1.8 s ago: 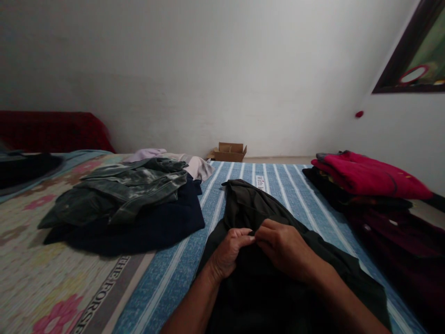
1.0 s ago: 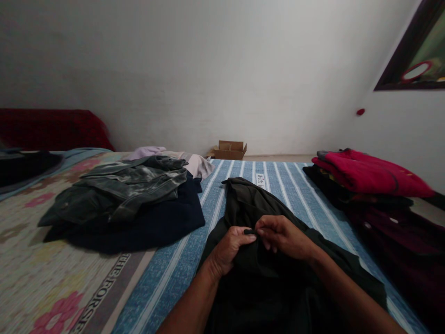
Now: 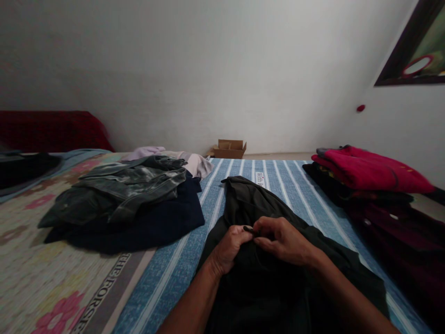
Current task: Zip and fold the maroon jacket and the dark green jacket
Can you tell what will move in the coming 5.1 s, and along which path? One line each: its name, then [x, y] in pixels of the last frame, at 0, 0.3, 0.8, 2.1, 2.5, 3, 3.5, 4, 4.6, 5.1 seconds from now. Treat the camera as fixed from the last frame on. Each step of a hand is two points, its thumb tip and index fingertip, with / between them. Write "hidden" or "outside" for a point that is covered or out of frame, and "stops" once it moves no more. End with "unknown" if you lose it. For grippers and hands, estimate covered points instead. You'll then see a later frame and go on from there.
dark green jacket: [268, 272] [267, 271] [268, 269] [267, 264] [268, 263] [270, 262] [275, 264] stops
left hand: [256, 238]/[258, 241] [259, 238]/[261, 238] [258, 236]/[258, 239] [257, 232]/[259, 232] [251, 225]/[250, 230] [249, 224]/[247, 229] [257, 238]/[258, 242] stops
right hand: [257, 242]/[255, 239] [252, 239]/[253, 239] [263, 228]/[265, 228] [250, 217]/[252, 220] [269, 213]/[281, 225] [281, 214]/[279, 218] [271, 244]/[269, 247] [268, 244]/[267, 246] [265, 243]/[266, 247] [263, 242]/[267, 246]

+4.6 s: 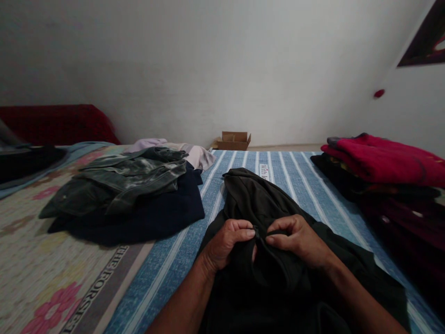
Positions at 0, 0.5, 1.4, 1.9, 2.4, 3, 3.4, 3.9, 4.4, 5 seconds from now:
left hand: [256, 234]/[256, 241] [258, 236]/[257, 241] [261, 239]/[262, 245] [260, 244]/[260, 248] [260, 232]/[260, 237] [264, 237]/[258, 244] [262, 232]/[262, 239] [262, 235]/[264, 239] stops
right hand: [266, 241]/[267, 244] [264, 240]/[269, 244] [264, 237]/[269, 244] [263, 234]/[267, 243] [263, 227]/[266, 237] [265, 227]/[268, 236] [266, 227]/[265, 236] [266, 233]/[267, 241] [266, 230]/[268, 238] [266, 227]/[267, 236]

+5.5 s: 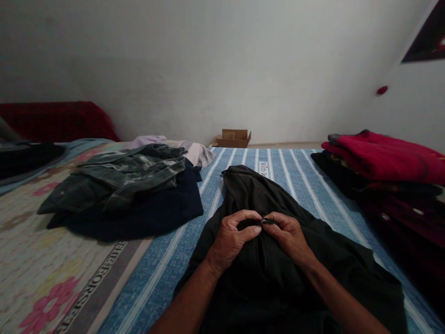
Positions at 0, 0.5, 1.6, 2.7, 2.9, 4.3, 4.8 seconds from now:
dark green jacket: [275, 262] [277, 262] [277, 263] [276, 265] [276, 266] [271, 280] [271, 282]
left hand: [260, 229]/[261, 222] [259, 235]/[259, 238] [259, 230]/[259, 236] [258, 228]/[257, 236] [256, 233]/[256, 238] [249, 224]/[245, 233] [248, 226]/[246, 234]
right hand: [263, 223]/[262, 229] [266, 220]/[270, 234] [263, 227]/[268, 239] [260, 223]/[272, 238] [257, 226]/[264, 235] [260, 237]/[256, 242] [264, 235]/[256, 239]

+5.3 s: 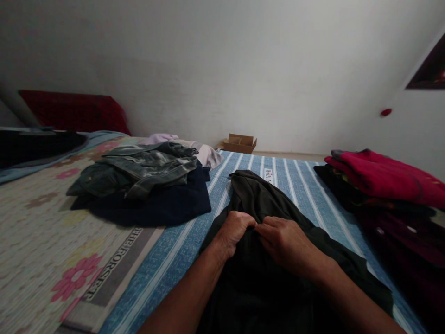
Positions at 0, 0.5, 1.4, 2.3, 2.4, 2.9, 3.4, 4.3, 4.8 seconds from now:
dark green jacket: [273, 276] [273, 276] [274, 275] [287, 261] [290, 261] [293, 262] [295, 266] [278, 254] [283, 219]
left hand: [255, 225]/[252, 231] [254, 225]/[251, 231] [260, 231]/[256, 236] [265, 184]/[260, 188] [261, 169]/[255, 171] [264, 158]/[257, 161] [276, 180]/[273, 185] unknown
right hand: [264, 235]/[259, 239] [261, 233]/[260, 238] [265, 241]/[257, 242] [324, 318]/[308, 271] [329, 324]/[305, 269] [304, 292]/[305, 273] [306, 251]/[293, 246] [299, 274]/[287, 273] [320, 153]/[312, 148]

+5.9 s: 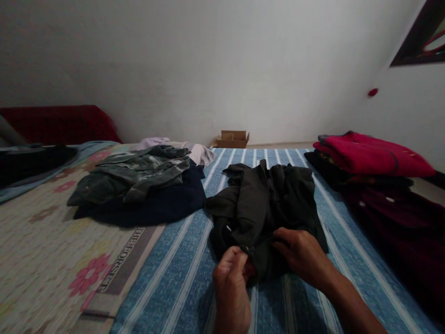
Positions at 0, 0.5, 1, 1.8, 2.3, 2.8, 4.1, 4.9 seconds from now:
left hand: [249, 248]/[251, 255] [254, 256]/[255, 265] [254, 254]/[254, 266] [260, 256]/[257, 278] [254, 258]/[257, 276] [251, 253]/[253, 272] stops
right hand: [278, 243]/[274, 247] [257, 267]/[259, 266] [262, 261]/[269, 262] [265, 261]/[267, 267] [265, 257]/[265, 269] [262, 254]/[260, 262] [258, 256]/[257, 264] [262, 260]/[262, 269]

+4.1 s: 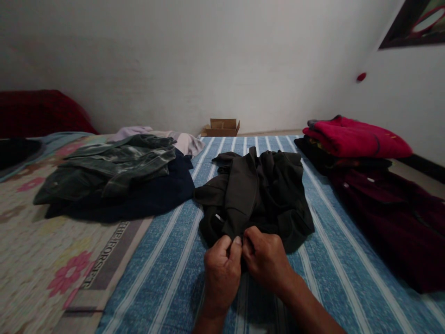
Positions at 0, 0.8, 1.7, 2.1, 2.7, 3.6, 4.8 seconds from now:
dark green jacket: [255, 198] [255, 198] [255, 198] [255, 198] [256, 197] [256, 197] [254, 210]
left hand: [237, 239]/[236, 258] [240, 240]/[239, 258] [242, 241]/[240, 261] [242, 239]/[238, 259] [240, 242]/[237, 262] [246, 243]/[249, 233] [227, 273]/[230, 283]
right hand: [246, 241]/[245, 249] [250, 244]/[250, 253] [251, 242]/[250, 250] [252, 243]/[250, 250] [250, 244]/[249, 252] [247, 235]/[247, 243] [242, 263]/[236, 262]

